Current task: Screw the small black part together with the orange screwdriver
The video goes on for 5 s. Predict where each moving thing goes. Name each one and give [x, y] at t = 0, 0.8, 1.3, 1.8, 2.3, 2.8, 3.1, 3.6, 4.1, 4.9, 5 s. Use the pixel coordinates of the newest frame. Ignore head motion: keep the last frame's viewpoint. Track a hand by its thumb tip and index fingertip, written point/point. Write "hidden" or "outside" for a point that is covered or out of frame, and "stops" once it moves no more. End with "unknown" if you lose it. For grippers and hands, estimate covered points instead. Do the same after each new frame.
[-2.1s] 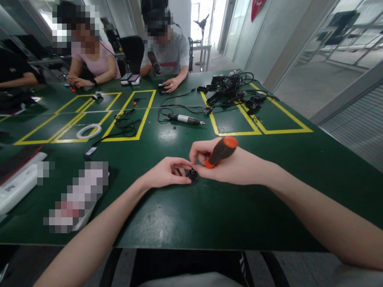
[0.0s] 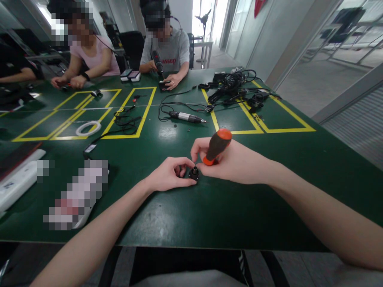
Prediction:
left hand: [197, 184]/[192, 176] [197, 187]/[195, 174] [196, 186]/[195, 176] [197, 185]/[194, 177] [200, 188]/[193, 175] [192, 184]/[194, 170] [191, 185]/[193, 171] [188, 186]/[194, 170] [194, 185]/[192, 174] stops

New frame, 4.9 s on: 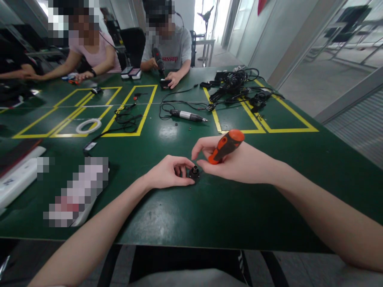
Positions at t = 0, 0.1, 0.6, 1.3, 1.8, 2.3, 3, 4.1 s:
orange and black screwdriver: [223, 149] [220, 149] [223, 150] [215, 151] [213, 145] [224, 161] [229, 145] [225, 145]
right hand: [200, 167]/[195, 166] [202, 168]/[193, 163] [200, 168]/[196, 166] [203, 172]/[206, 168] [203, 172]/[203, 166] [206, 175]/[207, 167] [211, 164]/[208, 167] [210, 162]/[206, 166]

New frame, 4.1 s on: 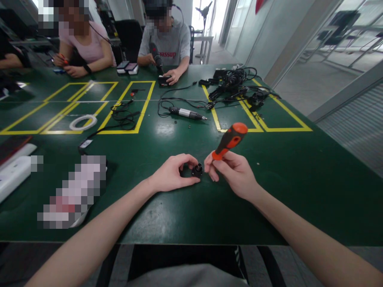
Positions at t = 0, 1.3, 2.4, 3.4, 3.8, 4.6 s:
orange and black screwdriver: [227, 143] [223, 146] [229, 151] [225, 148] [230, 162] [228, 147]
right hand: [212, 161]/[207, 164] [209, 166]/[207, 164] [207, 165]/[212, 170] [210, 165]/[206, 166] [208, 170]/[209, 173] [212, 162]/[206, 166]

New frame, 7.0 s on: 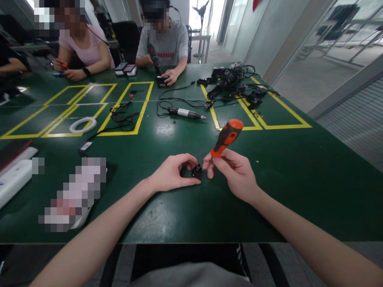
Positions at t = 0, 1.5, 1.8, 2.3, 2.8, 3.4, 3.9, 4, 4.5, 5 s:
orange and black screwdriver: [224, 140] [233, 147] [225, 146] [230, 150] [226, 146] [228, 145] [221, 140] [222, 145] [217, 142] [211, 138]
small black part: [197, 171] [198, 171] [197, 171] [197, 171] [197, 169] [197, 164] [197, 163] [198, 162] [205, 165] [210, 167]
left hand: [200, 183]/[197, 168] [201, 182]/[196, 172] [201, 181]/[196, 171] [199, 180]/[196, 171] [198, 178]/[204, 165] [198, 174]/[200, 157] [194, 169]/[202, 146] [196, 165]/[200, 138] [244, 141]/[270, 137] [216, 129]/[225, 132]
right hand: [212, 158]/[206, 163] [208, 164]/[212, 162] [209, 161]/[207, 164] [207, 165]/[211, 167] [209, 164]/[212, 160] [209, 160]/[209, 159] [209, 157]/[205, 157] [207, 159]/[205, 158] [206, 155]/[201, 160] [197, 171]/[192, 163]

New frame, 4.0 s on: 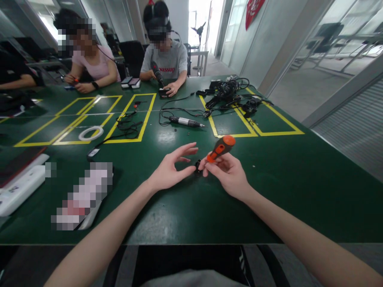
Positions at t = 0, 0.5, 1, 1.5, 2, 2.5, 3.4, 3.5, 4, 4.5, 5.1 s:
orange and black screwdriver: [218, 151] [213, 148] [207, 144] [200, 140] [198, 140] [202, 137] [193, 138] [193, 138] [198, 138] stops
small black part: [197, 167] [204, 170] [209, 172] [198, 171] stops
left hand: [196, 169]/[199, 145] [234, 147]/[255, 143] [211, 136]/[220, 139] [237, 135]/[219, 157] [214, 127]/[204, 137] [216, 129]/[208, 145] [200, 121]/[208, 132] [203, 124]/[206, 135] [204, 155]/[206, 141] [210, 154]/[203, 148] [198, 160]/[203, 157]
right hand: [205, 164]/[204, 163] [205, 160]/[201, 165] [197, 176]/[192, 168] [196, 180]/[197, 171] [197, 177]/[194, 169] stops

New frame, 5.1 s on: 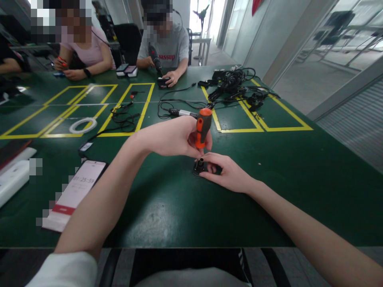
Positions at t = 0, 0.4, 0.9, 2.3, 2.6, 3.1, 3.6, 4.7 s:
orange and black screwdriver: [202, 131] [201, 132] [205, 123] [205, 120] [207, 123] [204, 122] [202, 122] [207, 125]
left hand: [201, 157]/[208, 154] [203, 158]/[206, 152] [207, 150]/[206, 146] [201, 149]/[209, 143] [203, 152]/[204, 145] [203, 152]/[210, 147] [205, 150]/[208, 141] [215, 139]/[221, 112]
right hand: [199, 174]/[196, 167] [199, 174]/[197, 167] [200, 168]/[202, 161] stops

